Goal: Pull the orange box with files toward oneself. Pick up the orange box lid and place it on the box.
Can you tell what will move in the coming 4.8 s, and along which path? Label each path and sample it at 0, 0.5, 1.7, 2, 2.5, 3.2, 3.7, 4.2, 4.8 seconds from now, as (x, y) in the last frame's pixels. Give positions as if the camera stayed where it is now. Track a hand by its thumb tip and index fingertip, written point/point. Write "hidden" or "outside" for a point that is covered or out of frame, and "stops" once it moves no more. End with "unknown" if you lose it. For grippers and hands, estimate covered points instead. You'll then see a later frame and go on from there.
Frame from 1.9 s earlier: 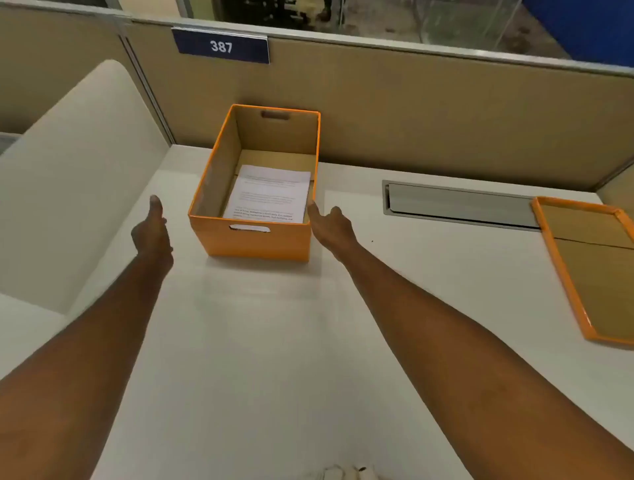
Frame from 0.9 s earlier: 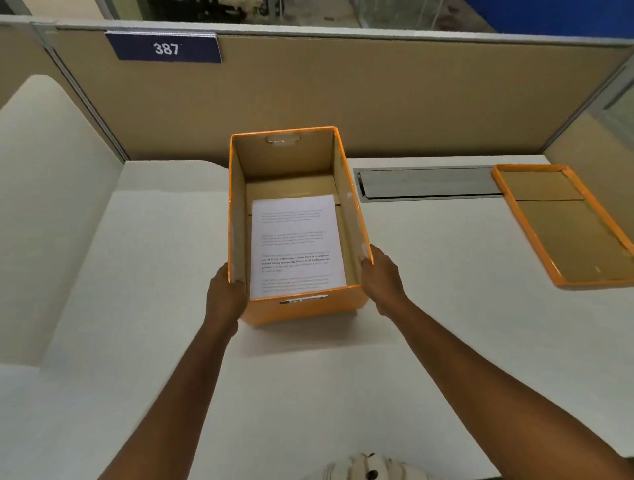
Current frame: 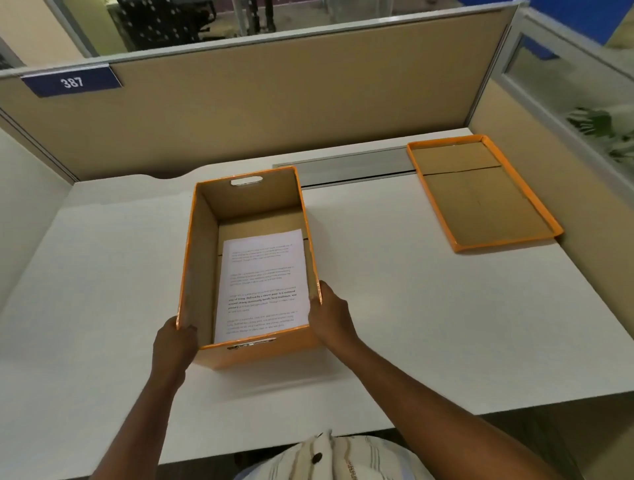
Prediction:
orange box with papers: (254, 269) (255, 272) (263, 358) stops
orange box lid: (481, 193) (481, 193) (470, 199) (471, 203) (451, 201) (422, 197) (398, 148) (275, 163) (254, 245)
left hand: (190, 332)/(194, 331) (190, 345)/(196, 344) (449, 226)/(428, 235) (447, 229)/(433, 235) (422, 218)/(413, 233) (365, 219)/(363, 236) (362, 105)/(361, 145) (275, 157)/(256, 150) (181, 249)/(176, 234)
right hand: (313, 294)/(308, 291) (316, 303)/(316, 297) (523, 215)/(550, 215) (531, 223)/(555, 227) (523, 233)/(521, 237) (521, 234)/(517, 242) (492, 171)/(492, 160) (216, 245)/(257, 186) (316, 258)/(317, 276)

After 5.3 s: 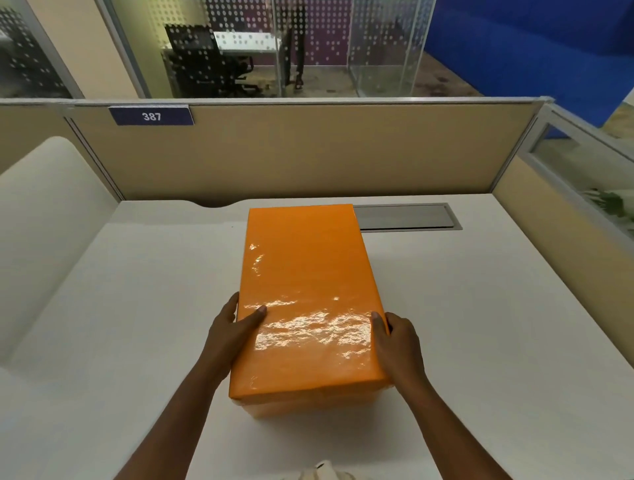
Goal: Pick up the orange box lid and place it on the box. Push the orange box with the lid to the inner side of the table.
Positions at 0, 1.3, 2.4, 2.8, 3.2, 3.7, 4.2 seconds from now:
orange box with papers: (312, 404) (312, 404) (312, 404) (312, 404) (316, 395) (277, 360) (143, 290)
orange box lid: (308, 299) (307, 299) (307, 298) (308, 297) (309, 296) (269, 267) (141, 211)
left hand: (262, 304)/(250, 290) (268, 304)/(231, 280) (259, 258)/(249, 252) (237, 267)/(232, 273) (237, 344)/(239, 338) (197, 314)/(190, 296) (67, 257)/(66, 249)
right hand: (376, 313)/(376, 336) (365, 308)/(377, 297) (335, 267)/(351, 247) (356, 261)/(372, 249) (385, 341)/(379, 317) (330, 297)/(324, 282) (182, 235)/(196, 227)

